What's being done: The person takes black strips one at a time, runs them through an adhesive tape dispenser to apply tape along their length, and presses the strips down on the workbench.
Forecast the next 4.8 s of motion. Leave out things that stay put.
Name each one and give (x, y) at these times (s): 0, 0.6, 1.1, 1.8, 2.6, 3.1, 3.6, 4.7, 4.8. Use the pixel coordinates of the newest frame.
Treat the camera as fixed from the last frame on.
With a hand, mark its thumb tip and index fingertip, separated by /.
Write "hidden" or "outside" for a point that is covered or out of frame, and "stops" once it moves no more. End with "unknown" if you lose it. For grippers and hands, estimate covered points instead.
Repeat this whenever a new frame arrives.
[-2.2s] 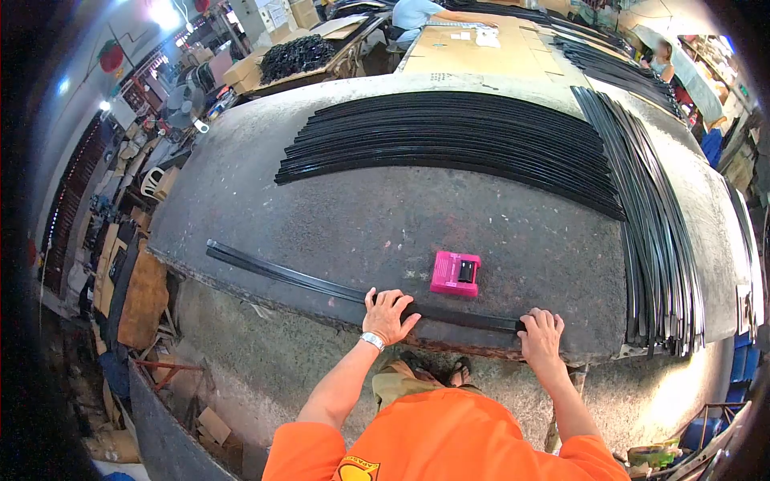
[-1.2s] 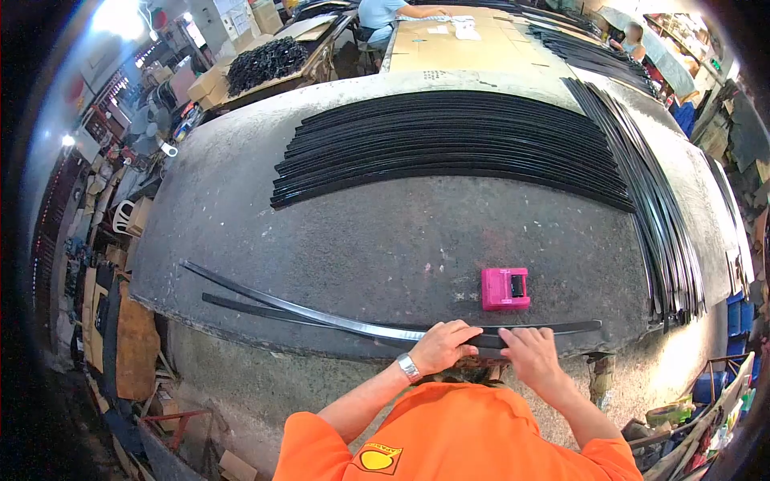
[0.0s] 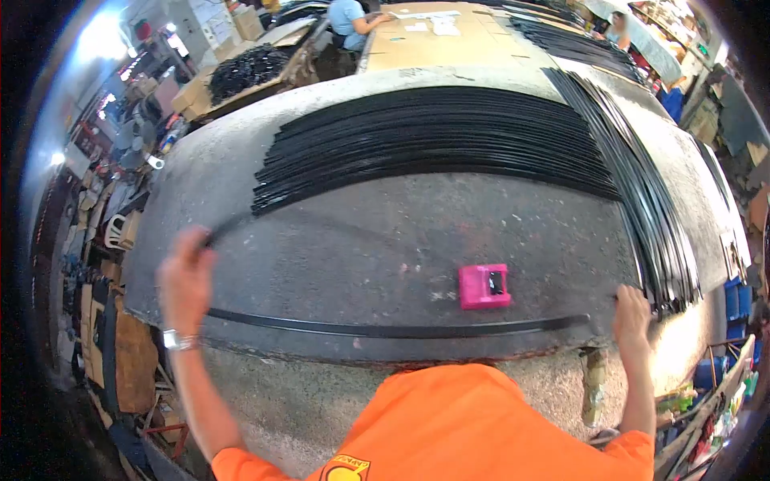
long black strip: (391, 244) (606, 184) (602, 180) (553, 106) (353, 309) (347, 299) (361, 299) (386, 297) (405, 296)
left hand: (206, 255)/(202, 237) (346, 327)/(327, 282) (401, 345)/(384, 301) unknown
right hand: (618, 303)/(618, 296) (523, 266)/(523, 254) (524, 266)/(524, 252) (533, 272)/(536, 261) (526, 326)/(524, 323) (452, 297)/(452, 295) (472, 290)/(472, 283) (458, 292)/(456, 288) (475, 289)/(474, 285)

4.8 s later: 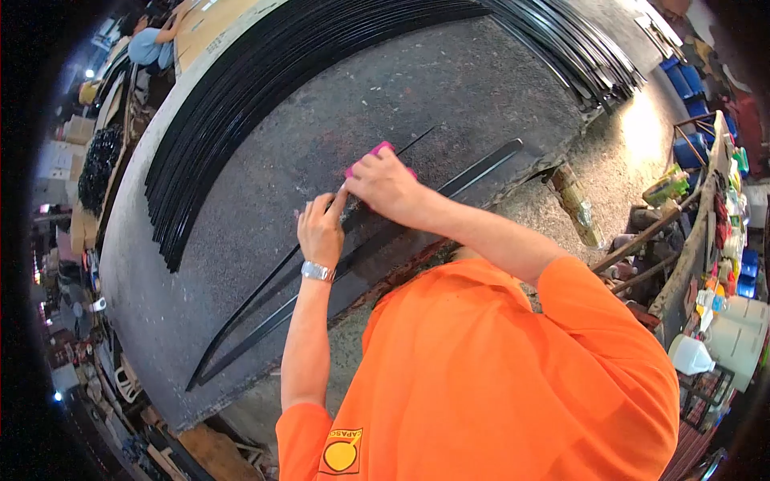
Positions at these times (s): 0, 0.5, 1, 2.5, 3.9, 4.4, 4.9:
long black strip: (298, 248) (379, 166) (445, 129) (567, 67) (450, 12) (255, 245) (261, 256)
left hand: (333, 212)/(344, 189) (374, 176)/(372, 164) (375, 172)/(369, 164) (410, 103)/(404, 104) (312, 145)/(322, 153) (145, 431)/(146, 431) unknown
right hand: (361, 191)/(357, 187) (494, 112)/(487, 111) (600, 93)/(598, 90) unknown

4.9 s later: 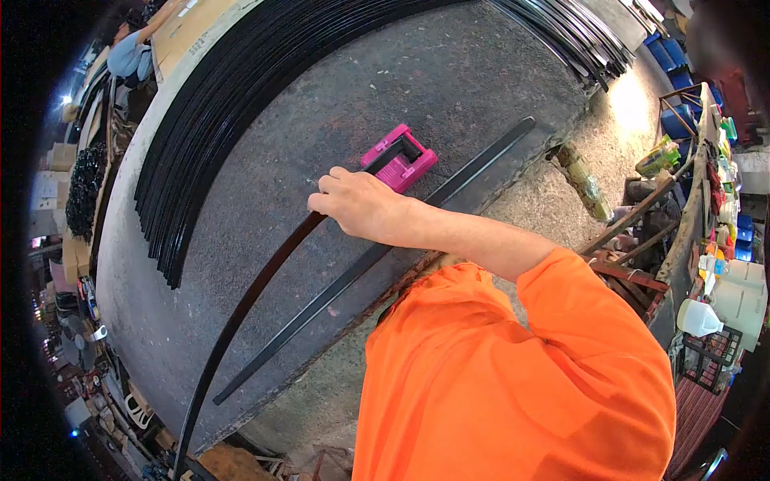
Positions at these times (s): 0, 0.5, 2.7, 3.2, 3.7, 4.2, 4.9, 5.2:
long black strip: (275, 258) (282, 267) (593, 105) (474, 108) (322, 112) (339, 122) (339, 135) (339, 135)

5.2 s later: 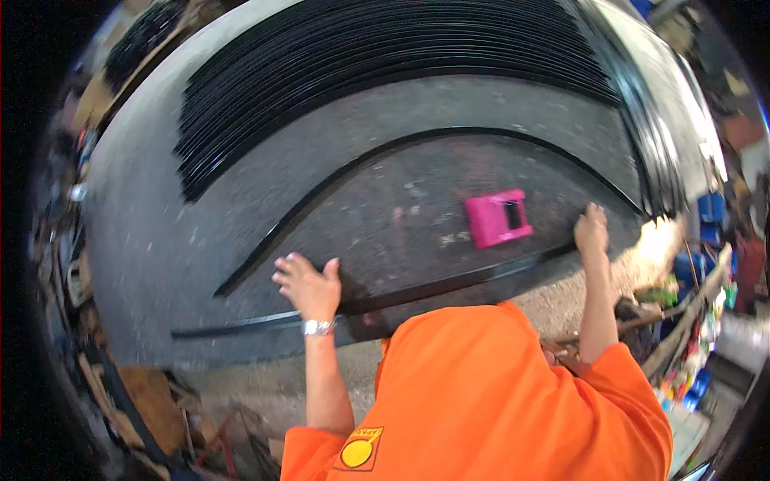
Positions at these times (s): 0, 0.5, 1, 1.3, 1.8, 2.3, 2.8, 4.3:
long black strip: (421, 136) (421, 136) (459, 144) (476, 143) (526, 138) (520, 143) (521, 142) (538, 149)
left hand: (332, 262)/(289, 257) (319, 258)/(288, 249) (316, 194)/(309, 169) (327, 186)/(324, 166) (491, 139)/(495, 117) (498, 145)/(506, 138) (499, 144)/(504, 138) (484, 147)/(491, 143)
right hand: (583, 217)/(592, 204) (608, 202)/(618, 175) (621, 194)/(619, 175) (624, 190)/(621, 173) (605, 193)/(614, 171) (541, 189)/(558, 159) (526, 177)/(540, 145) (582, 202)/(605, 182)

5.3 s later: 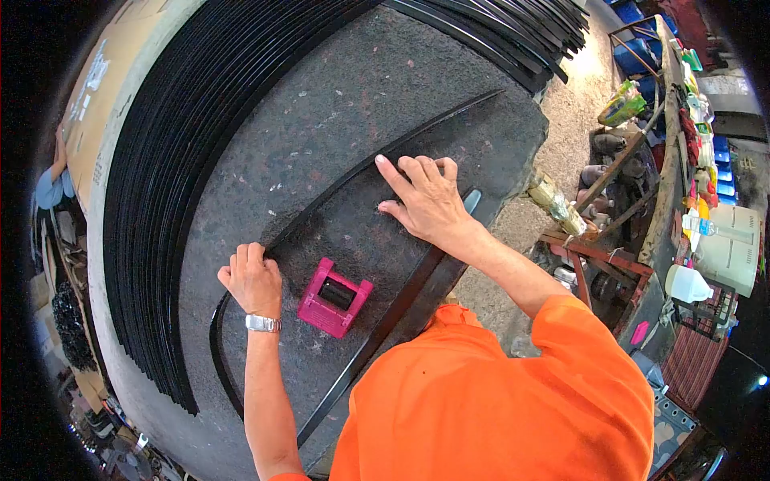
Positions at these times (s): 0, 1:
right hand: (386, 208)/(384, 160) (399, 196)/(396, 155)

